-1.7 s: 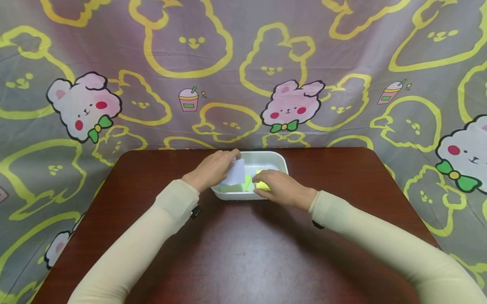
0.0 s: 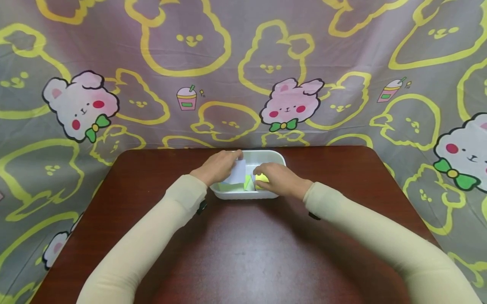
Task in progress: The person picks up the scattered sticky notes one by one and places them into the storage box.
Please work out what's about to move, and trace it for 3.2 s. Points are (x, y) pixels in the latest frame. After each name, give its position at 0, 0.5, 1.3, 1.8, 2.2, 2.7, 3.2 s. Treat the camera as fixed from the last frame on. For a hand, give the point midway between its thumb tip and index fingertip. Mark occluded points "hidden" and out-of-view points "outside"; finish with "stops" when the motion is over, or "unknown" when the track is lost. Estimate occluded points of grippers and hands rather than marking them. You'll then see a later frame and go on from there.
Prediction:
left hand: (239, 161) (238, 167) (236, 169) stops

